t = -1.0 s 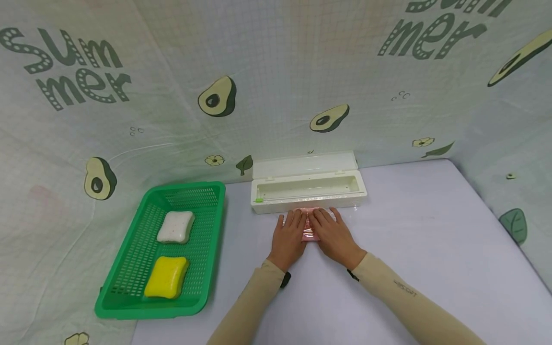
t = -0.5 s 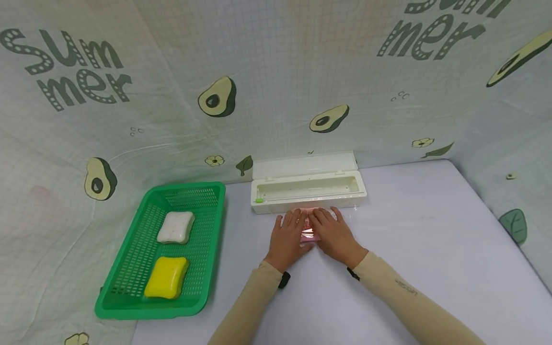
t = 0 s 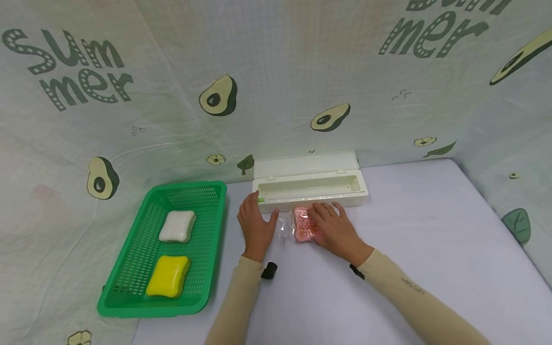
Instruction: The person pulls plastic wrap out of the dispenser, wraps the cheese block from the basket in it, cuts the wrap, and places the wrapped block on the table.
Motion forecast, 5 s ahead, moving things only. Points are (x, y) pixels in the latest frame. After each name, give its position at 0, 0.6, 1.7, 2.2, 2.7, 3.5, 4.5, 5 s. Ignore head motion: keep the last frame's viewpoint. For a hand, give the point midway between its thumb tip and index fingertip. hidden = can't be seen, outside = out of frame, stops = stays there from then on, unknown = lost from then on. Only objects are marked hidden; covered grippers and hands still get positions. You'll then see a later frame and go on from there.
green sliding cutter: (261, 199) (261, 199) (261, 199) (260, 199) (267, 198) (283, 196) (338, 192) (363, 191)
right hand: (312, 226) (302, 219) (262, 203) (259, 199) (267, 199) (283, 198) (339, 194) (370, 193)

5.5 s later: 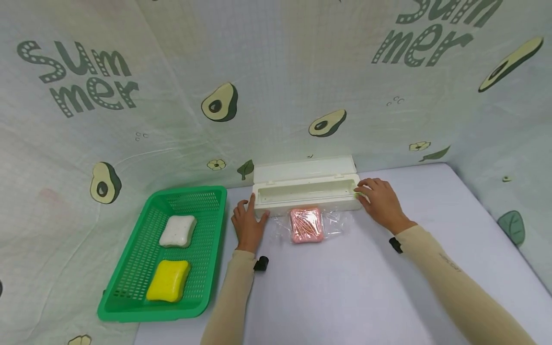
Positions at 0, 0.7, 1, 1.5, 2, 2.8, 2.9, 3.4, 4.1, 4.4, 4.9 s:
pink cheese block: (307, 225) (307, 225) (306, 226) (306, 231) (307, 233) (306, 235) (307, 236) stops
clear plastic wrap sheet: (309, 223) (307, 222) (306, 223) (306, 229) (306, 233) (306, 235) (307, 236) (314, 249) (309, 240) stops
left hand: (260, 204) (276, 219) (271, 220) (269, 226) (269, 229) (303, 236) (303, 237) (303, 253) (308, 254) (308, 253) (299, 242)
right hand: (360, 196) (339, 204) (340, 211) (343, 222) (345, 225) (317, 233) (318, 236) (333, 249) (326, 250) (325, 245) (317, 237)

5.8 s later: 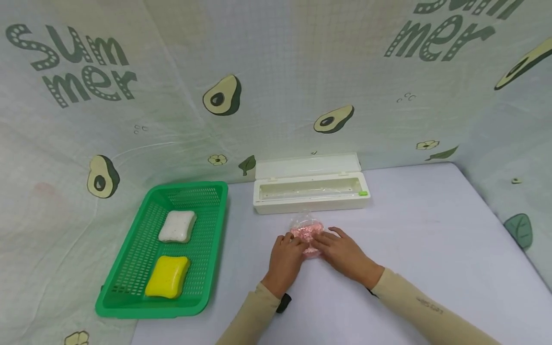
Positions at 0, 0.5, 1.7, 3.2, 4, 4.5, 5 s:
pink cheese block: (308, 240) (310, 245) (311, 251) (315, 258) (313, 255) (312, 250) (310, 249)
clear plastic wrap sheet: (307, 236) (309, 241) (311, 249) (315, 258) (314, 255) (312, 250) (310, 249)
left hand: (308, 255) (310, 258) (304, 240) (312, 266) (311, 257) (296, 241) (302, 250)
right hand: (319, 253) (317, 253) (319, 236) (321, 268) (323, 248) (315, 234) (320, 253)

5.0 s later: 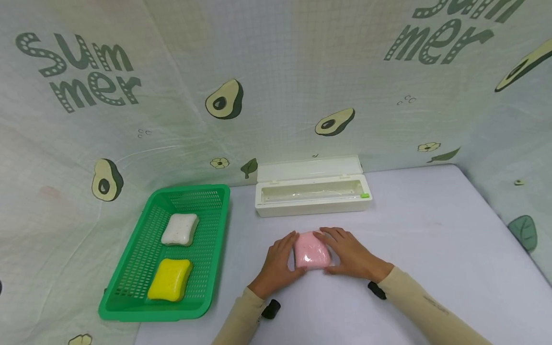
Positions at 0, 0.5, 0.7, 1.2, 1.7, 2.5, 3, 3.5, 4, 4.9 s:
pink cheese block: (311, 251) (317, 248) (328, 244) (362, 237) (396, 230) (404, 228) (411, 229) stops
clear plastic wrap sheet: (311, 251) (317, 248) (328, 244) (362, 237) (396, 230) (404, 228) (411, 228) stops
left hand: (304, 253) (311, 252) (318, 250) (353, 242) (386, 234) (386, 231) (322, 215) (287, 201) (284, 203) (277, 198)
right hand: (322, 255) (329, 250) (341, 246) (377, 239) (410, 232) (414, 224) (363, 208) (333, 197) (331, 198) (335, 194)

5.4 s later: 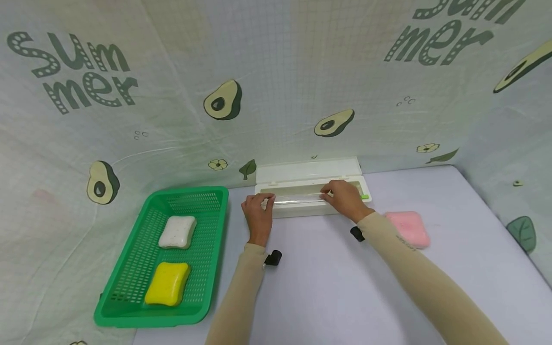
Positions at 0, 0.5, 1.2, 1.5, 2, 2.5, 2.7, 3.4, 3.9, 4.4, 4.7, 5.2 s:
clear plastic wrap on a roll: (302, 197) (302, 197) (301, 197) (301, 197) (304, 195) (306, 196) (307, 195) (308, 197) (309, 199) (311, 202) stops
left hand: (275, 196) (274, 192) (270, 195) (270, 195) (270, 196) (269, 196) (268, 195) (265, 198) (264, 202) (266, 210) stops
right hand: (325, 196) (324, 195) (326, 194) (325, 196) (337, 191) (346, 194) (347, 193) (352, 199) (360, 199) (363, 206) (365, 210) (368, 206)

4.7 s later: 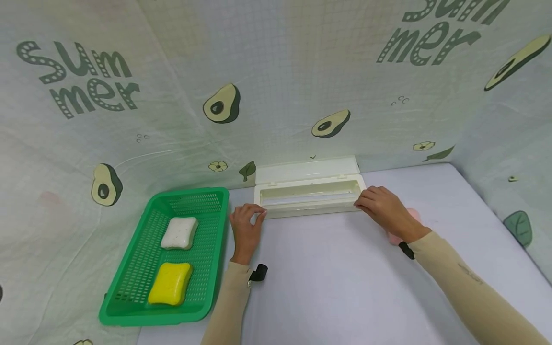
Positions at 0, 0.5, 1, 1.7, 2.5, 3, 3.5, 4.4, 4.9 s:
clear plastic wrap on a roll: (310, 204) (311, 201) (311, 201) (312, 199) (312, 198) (312, 197) (313, 195) (313, 190) (313, 187)
left hand: (267, 213) (267, 212) (267, 211) (264, 208) (262, 206) (260, 203) (259, 200) (255, 192) (253, 190)
right hand: (362, 208) (365, 204) (367, 203) (370, 200) (373, 196) (374, 192) (376, 189) (380, 182) (383, 177)

